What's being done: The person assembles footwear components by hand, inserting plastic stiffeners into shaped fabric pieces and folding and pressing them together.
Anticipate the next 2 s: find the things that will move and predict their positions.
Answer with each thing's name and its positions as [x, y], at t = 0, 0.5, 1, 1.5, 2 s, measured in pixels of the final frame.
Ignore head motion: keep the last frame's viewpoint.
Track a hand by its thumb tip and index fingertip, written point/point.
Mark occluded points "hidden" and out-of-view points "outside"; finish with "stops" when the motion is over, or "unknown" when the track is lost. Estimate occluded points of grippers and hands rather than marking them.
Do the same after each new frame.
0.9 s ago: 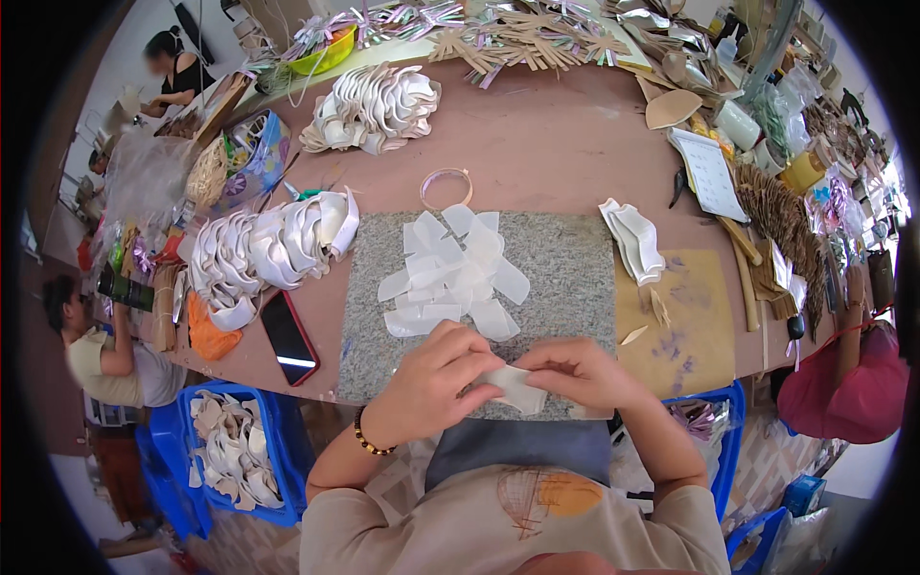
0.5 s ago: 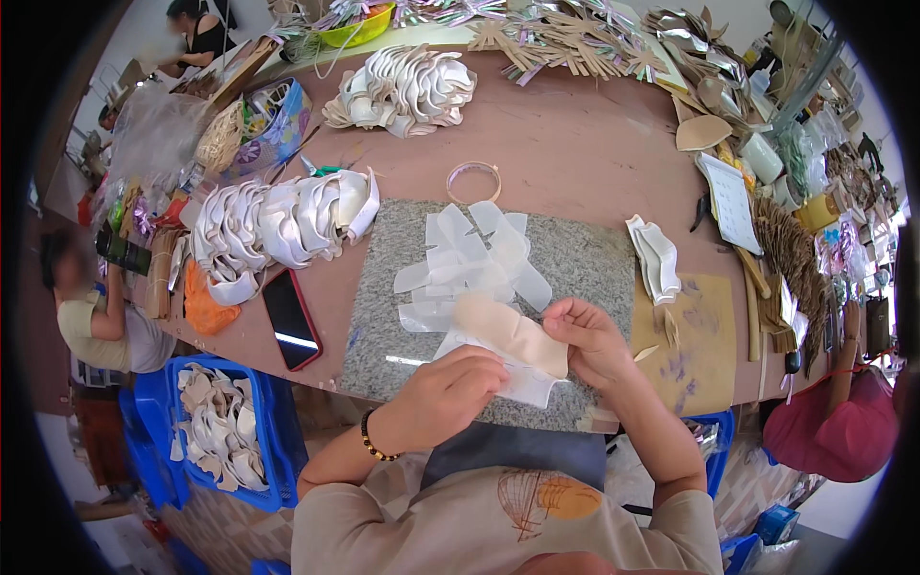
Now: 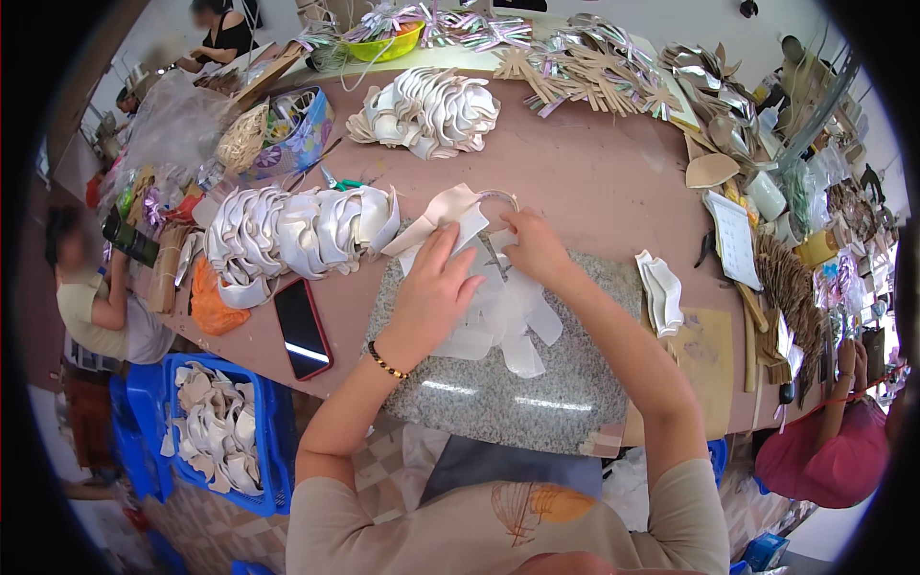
beige and white shaped fabric piece: [440, 226] [468, 234] [542, 249] [588, 302] [578, 293]
translucent plastic stiffener: hidden [546, 301] [606, 356] [587, 337] [573, 338]
left hand: [473, 277]/[471, 251] [497, 291]/[496, 275] [533, 304]/[540, 275] [565, 353]/[571, 340] [546, 339]/[553, 313]
right hand: [509, 246]/[506, 228] [576, 319]/[570, 314] [626, 349]/[630, 334] [578, 362]/[580, 343] [576, 363]/[578, 352]

